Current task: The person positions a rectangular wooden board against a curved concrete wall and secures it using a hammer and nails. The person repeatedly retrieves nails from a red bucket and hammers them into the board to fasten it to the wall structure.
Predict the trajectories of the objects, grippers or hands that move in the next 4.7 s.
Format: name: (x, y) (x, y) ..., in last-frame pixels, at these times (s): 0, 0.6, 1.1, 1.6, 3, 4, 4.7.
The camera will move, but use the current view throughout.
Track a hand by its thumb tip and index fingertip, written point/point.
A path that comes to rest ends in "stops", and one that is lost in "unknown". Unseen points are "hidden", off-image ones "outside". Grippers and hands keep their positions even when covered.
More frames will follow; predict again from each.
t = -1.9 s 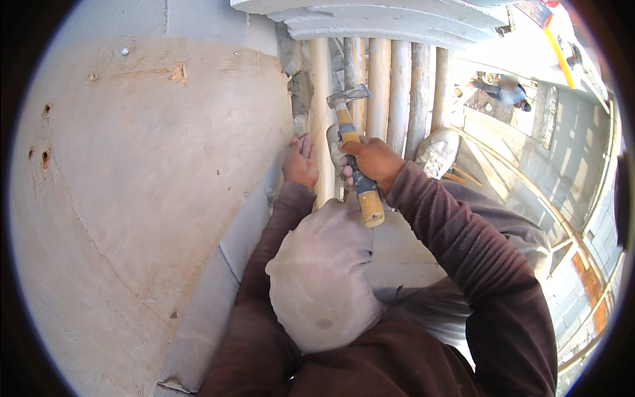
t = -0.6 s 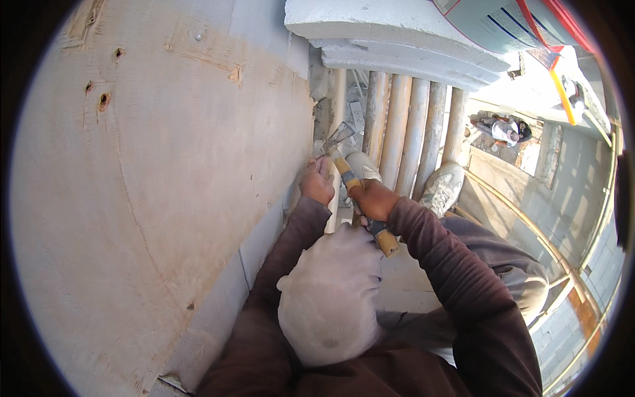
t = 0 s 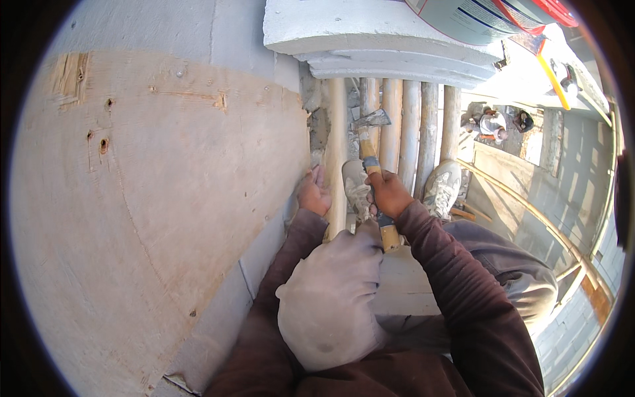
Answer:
hatchet-style hammer with taped wooden handle: (376, 179) (371, 188) (407, 183) (400, 173) (361, 175) (384, 169) (393, 176)
left hand: (305, 173)/(311, 167) (302, 171)/(308, 167) (372, 164)/(361, 159) (569, 344)/(574, 333) unknown
right hand: (362, 178)/(361, 192) (365, 188)/(368, 201) (395, 190)/(399, 191) (398, 181)/(395, 186) (352, 177)/(351, 182) (377, 165)/(373, 173) (390, 172)/(383, 178)

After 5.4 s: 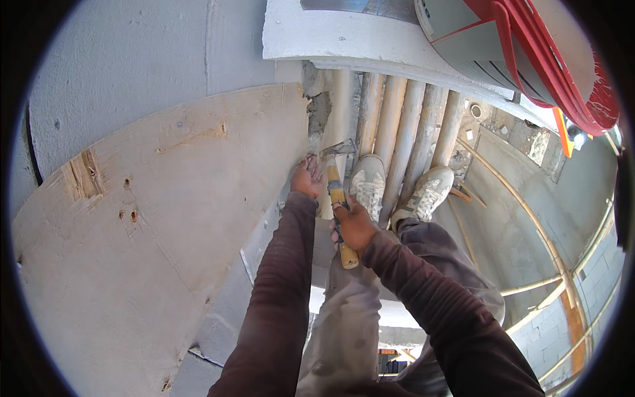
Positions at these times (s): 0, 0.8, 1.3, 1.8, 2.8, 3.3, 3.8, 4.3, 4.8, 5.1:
hatchet-style hammer with taped wooden handle: (338, 201) (346, 192) (343, 198) (356, 182) (353, 202) (317, 209) (331, 205) (378, 224) (390, 270) (385, 268)
left hand: (299, 160)/(306, 157) (305, 159)/(313, 159) (303, 159)/(311, 159) (371, 196)/(370, 190) (492, 273)/(492, 259) (497, 277)/(497, 262) (492, 261)/(490, 247) (506, 253)/(505, 239) unknown
right hand: (334, 207)/(334, 201) (341, 203)/(351, 194) (335, 213)/(347, 201) (343, 211)/(345, 209) (330, 202)/(327, 210) (315, 210)/(315, 221) (315, 209)/(314, 219) (371, 234)/(370, 241) (379, 276)/(376, 289) (372, 274)/(370, 284)

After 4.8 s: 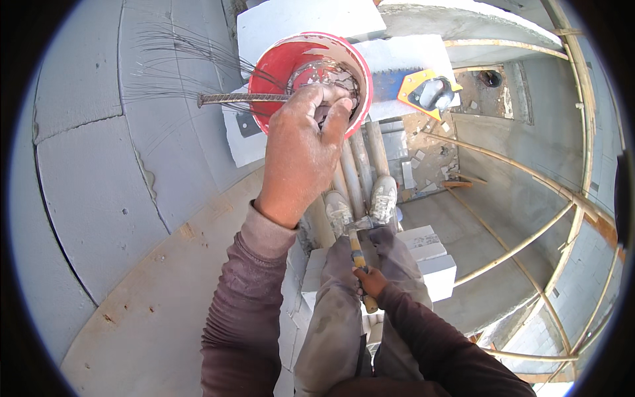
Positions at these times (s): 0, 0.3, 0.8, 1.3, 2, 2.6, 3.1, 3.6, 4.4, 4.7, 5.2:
hatchet-style hammer with taped wooden handle: (360, 263) (357, 263) (352, 258) (353, 256) (342, 244) (316, 211) (297, 208) (285, 201) (294, 198) (285, 198) (286, 198)
thin metal nail: hidden hidden hidden (328, 117) (288, 214) (264, 177) (267, 171) (262, 167) hidden hidden hidden
left hand: (356, 108)/(352, 109) (329, 78)/(327, 76) (336, 73)/(330, 72) (318, 112)/(315, 108) (284, 216)/(285, 214) (261, 180)/(265, 181) (265, 173)/(268, 171) (258, 170)/(262, 169) (266, 212)/(261, 213) (293, 272)/(286, 275) (317, 290)/(313, 289)
right hand: (353, 269)/(357, 279) (348, 270)/(352, 278) (342, 262)/(345, 271) (342, 257)/(343, 266) (335, 254)/(339, 258) (307, 221)/(317, 223) (294, 222)/(299, 223) (285, 215)/(289, 218) (291, 213)/(293, 214) (283, 213)/(286, 216) (280, 210)/(282, 216)

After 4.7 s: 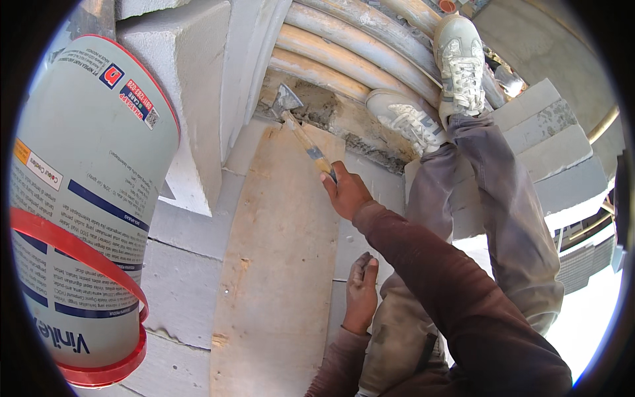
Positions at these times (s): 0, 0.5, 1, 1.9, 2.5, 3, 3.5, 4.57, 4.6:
hatchet-style hammer with taped wooden handle: (315, 153) (319, 149) (304, 151) (357, 161) (445, 229) (469, 228) (457, 223) (390, 164) (384, 164)
left hand: (371, 263)/(370, 256) (407, 285)/(405, 276) (402, 281)/(404, 276) (405, 272)/(406, 275) unknown
right hand: (324, 177)/(334, 172) (319, 175)/(329, 174) (313, 172)/(324, 171) (363, 183)/(375, 177) (434, 247)/(443, 245) (456, 244)/(467, 246) (444, 247)/(452, 243) (389, 193)/(402, 183) (382, 189)/(395, 180)

